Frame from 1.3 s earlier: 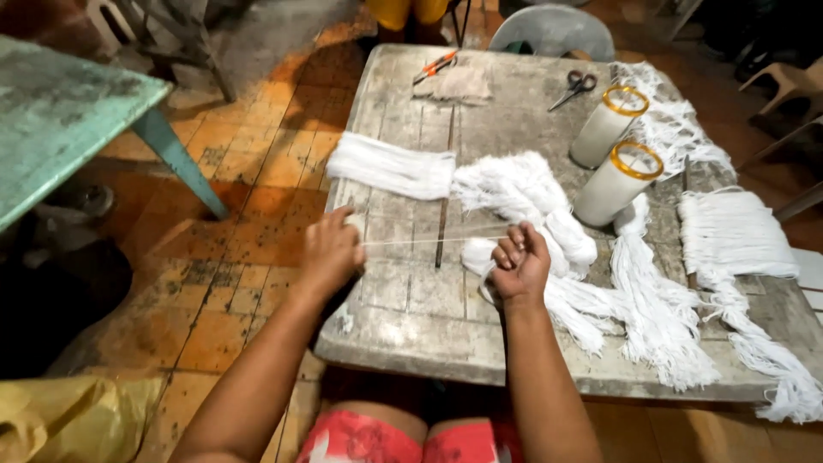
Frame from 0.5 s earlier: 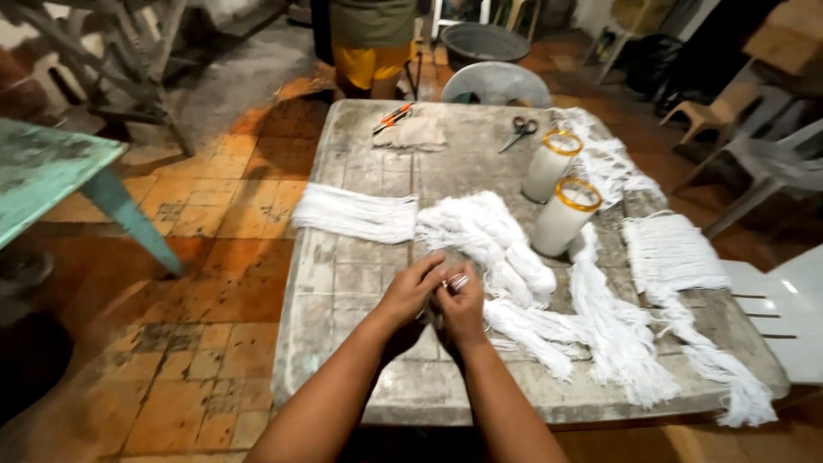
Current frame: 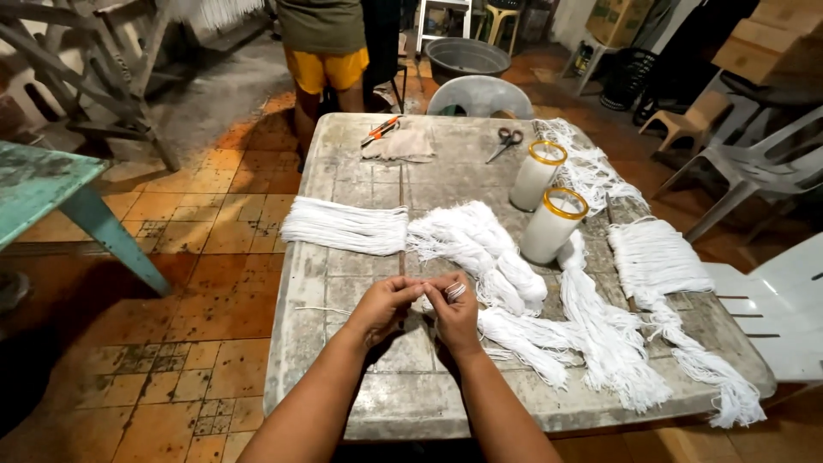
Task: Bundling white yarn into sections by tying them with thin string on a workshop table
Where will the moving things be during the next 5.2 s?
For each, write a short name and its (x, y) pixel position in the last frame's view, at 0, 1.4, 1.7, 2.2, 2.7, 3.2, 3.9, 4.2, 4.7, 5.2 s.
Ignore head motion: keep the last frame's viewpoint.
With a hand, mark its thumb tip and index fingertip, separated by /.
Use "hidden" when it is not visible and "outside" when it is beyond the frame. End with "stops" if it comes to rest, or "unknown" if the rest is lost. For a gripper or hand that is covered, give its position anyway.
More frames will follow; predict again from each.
small bunch of white strings: (454, 292) (452, 288) (460, 286) (460, 284) (443, 300) (427, 296) (519, 288) (602, 284) (463, 281) (465, 289)
right hand: (425, 284)/(426, 283) (431, 280)/(429, 280) (425, 282)/(428, 278) (441, 274)/(438, 274) (456, 272)/(453, 277) (418, 297)/(419, 300) (543, 256)/(527, 253) (585, 253)/(588, 250) (445, 289)/(447, 287) (442, 289)/(443, 285)

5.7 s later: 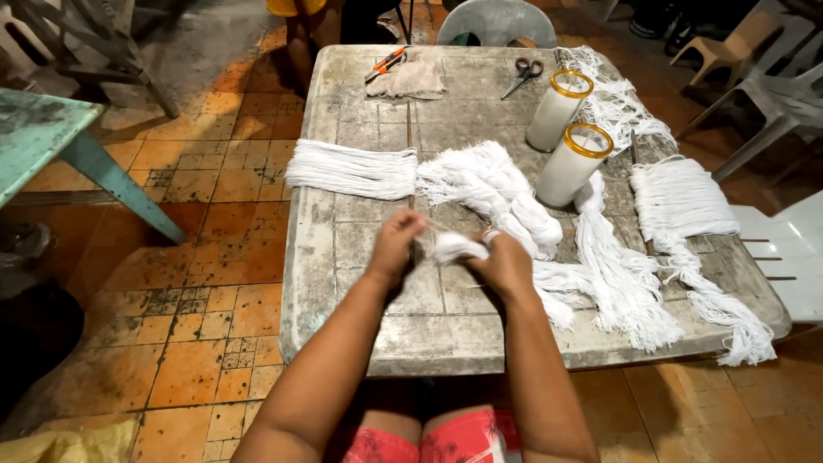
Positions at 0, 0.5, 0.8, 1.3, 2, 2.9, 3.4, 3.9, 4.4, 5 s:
small bunch of white strings: (490, 237) (507, 219) (424, 246) (445, 246) (480, 223) (461, 244) (468, 244) (467, 244) (458, 246) (447, 261)
thin white string: (431, 228) (373, 231) (400, 256) (401, 240) (411, 324) (419, 229) (409, 238) (410, 240) (377, 252) (358, 271)
left hand: (431, 227)/(430, 223) (313, 239)/(311, 233) (396, 257)/(400, 252) (372, 249)/(377, 242) (315, 278)/(316, 272) (407, 240)/(410, 238) (363, 243)/(366, 241) (379, 261)/(377, 257) (332, 273)/(325, 274) (311, 303)/(300, 302)
right hand: (460, 267)/(469, 246) (473, 218)/(490, 203) (404, 261)/(390, 232) (424, 234)/(427, 242) (468, 209)/(466, 212) (460, 214)/(459, 221) (469, 215)/(467, 219) (471, 216)/(467, 219) (460, 220)/(456, 224) (439, 235)/(437, 242)

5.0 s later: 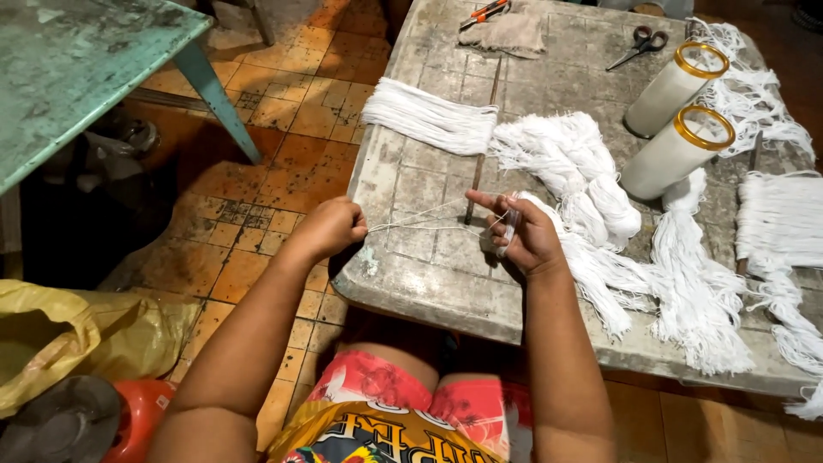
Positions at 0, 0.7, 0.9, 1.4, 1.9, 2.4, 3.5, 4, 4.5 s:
small bunch of white strings: (509, 228) (562, 196) (545, 194) (531, 185) (553, 189) (563, 189) (530, 197) (544, 190) (545, 190)
thin white string: (418, 219) (450, 207) (455, 200) (505, 183) (515, 180) (474, 173) (515, 189) (515, 177) (516, 185)
left hand: (367, 239)/(358, 237) (366, 232)/(370, 181) (381, 214)/(393, 162) (516, 176)/(516, 173) (511, 190)/(514, 184) (430, 133)/(425, 110) (518, 185)/(518, 176) (511, 173)/(509, 166) (514, 186)/(510, 183)
right hand: (507, 200)/(505, 206) (539, 182)/(543, 184) (514, 186)/(520, 185) (505, 179)/(510, 176) (512, 182)/(516, 181) (531, 176)/(537, 178) (518, 189)/(508, 187) (516, 183)/(519, 181) (523, 178)/(519, 179)

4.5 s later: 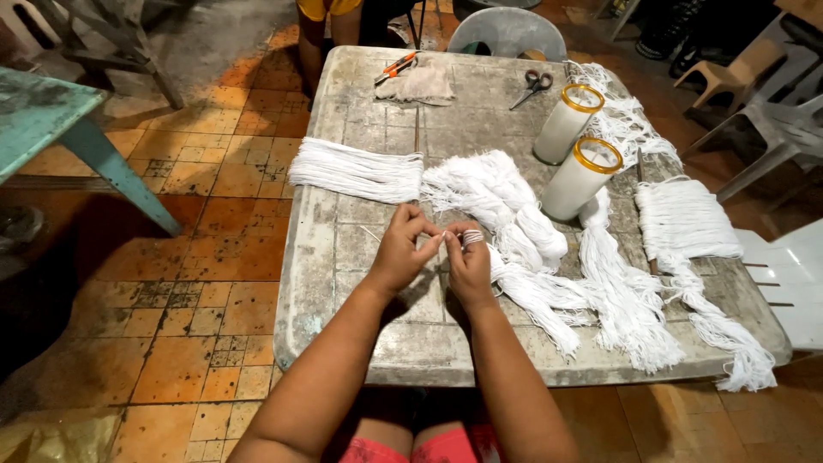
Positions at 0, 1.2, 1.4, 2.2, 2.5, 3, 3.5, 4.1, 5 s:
tied white yarn bundle: (517, 286) (517, 286) (517, 286) (538, 284) (535, 284) (534, 285) (534, 288) (533, 280) (520, 276)
small bunch of white strings: (471, 238) (448, 264) (453, 256) (496, 244) (497, 249) (497, 249) (495, 249) (503, 238) (454, 237)
thin white string: (444, 237) (438, 239) (438, 255) hidden hidden hidden hidden hidden hidden
thin white string: hidden hidden hidden hidden hidden hidden hidden (284, 216) (375, 243)
left hand: (442, 238)/(438, 235) (439, 231)/(439, 223) (445, 241)/(446, 236) (439, 243)/(437, 238) (444, 241)/(441, 237) (450, 255)/(449, 249) (455, 260)/(450, 255) (214, 165)/(228, 166) (409, 215)/(415, 212)
right hand: (448, 230)/(445, 230) (442, 247)/(435, 249) (409, 272)/(432, 236) (470, 268)/(487, 261) (477, 262)/(476, 237) (474, 263)/(473, 244) (474, 264)/(471, 245) (476, 254)/(490, 229) (432, 237)/(431, 231)

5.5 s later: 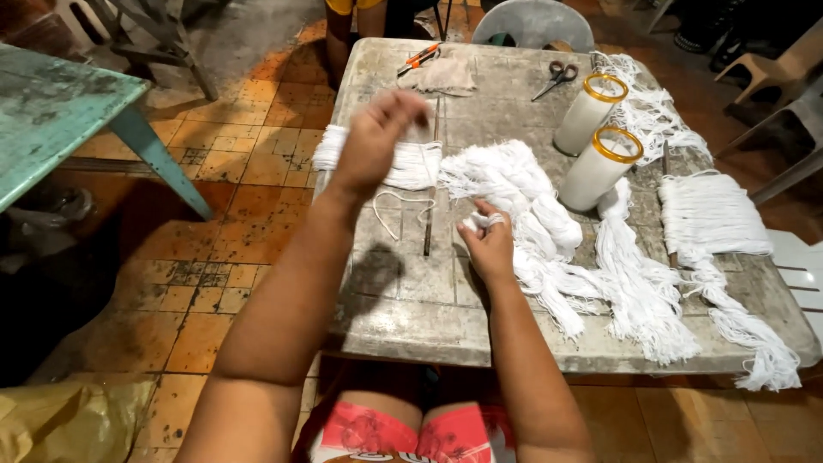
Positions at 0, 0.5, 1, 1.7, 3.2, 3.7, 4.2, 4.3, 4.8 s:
small bunch of white strings: (486, 221) (492, 225) (519, 239) (487, 253) (478, 291) (501, 282) (486, 256) (463, 264) (473, 261)
thin white string: (423, 161) (447, 205) (450, 211) (444, 245) (410, 276) (420, 284) (402, 300) (427, 265) (434, 261)
left hand: (419, 104)/(429, 110) (440, 210)/(439, 210) (388, 212)/(383, 211) (420, 248)/(431, 262) (338, 287)/(331, 287) (348, 289)/(343, 261) (391, 243)/(391, 240) (428, 247)/(446, 252) (433, 265)/(431, 260)
right hand: (460, 228)/(477, 201) (471, 215)/(469, 201) (549, 208)/(550, 212) (478, 242)/(476, 250) (492, 252)/(485, 256) (515, 249)/(507, 255) (447, 266)/(452, 265) (424, 270)/(426, 264) (435, 263)/(437, 262)

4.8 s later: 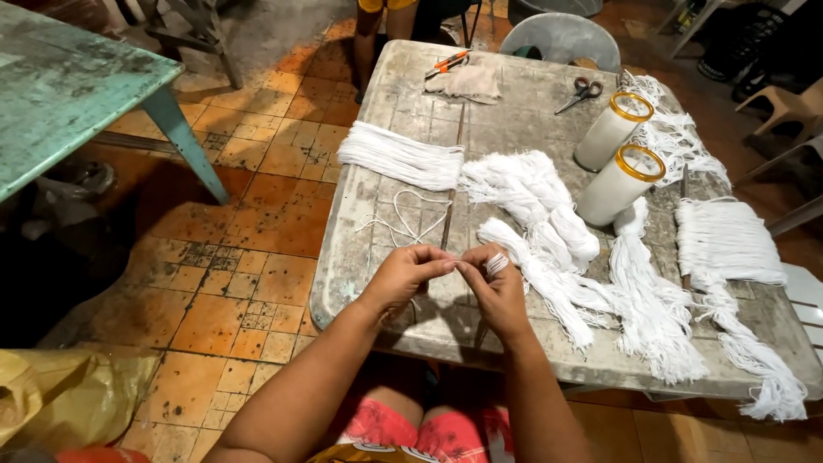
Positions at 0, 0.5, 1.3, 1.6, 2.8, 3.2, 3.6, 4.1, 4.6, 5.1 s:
small bunch of white strings: (495, 264) (458, 302) (498, 269) (497, 267) (565, 255) (464, 249) (520, 236) (607, 277) (524, 267) (521, 274)
thin white string: (457, 261) (457, 284) (456, 257) (458, 258) (508, 285) hidden hidden hidden hidden hidden
thin white string: (409, 216) (409, 216) (409, 216) (409, 216) (409, 216) (421, 237) (459, 241) (494, 244) (456, 263) (434, 279)
left hand: (456, 265)/(453, 260) (465, 278)/(464, 269) (451, 258)/(450, 254) (453, 258)/(453, 251) (396, 254)/(393, 250) (426, 250)/(422, 246) (466, 253)/(476, 231) (434, 211)/(435, 183) (422, 265)/(417, 272) (370, 259)/(369, 255)
right hand: (458, 263)/(459, 262) (447, 270)/(443, 272) (463, 259)/(464, 254) (469, 256)/(464, 266) (523, 244)/(532, 226) (428, 267)/(433, 234) (494, 230)/(491, 236) (567, 276)/(563, 280) (494, 268)/(494, 267) (493, 274)/(493, 273)

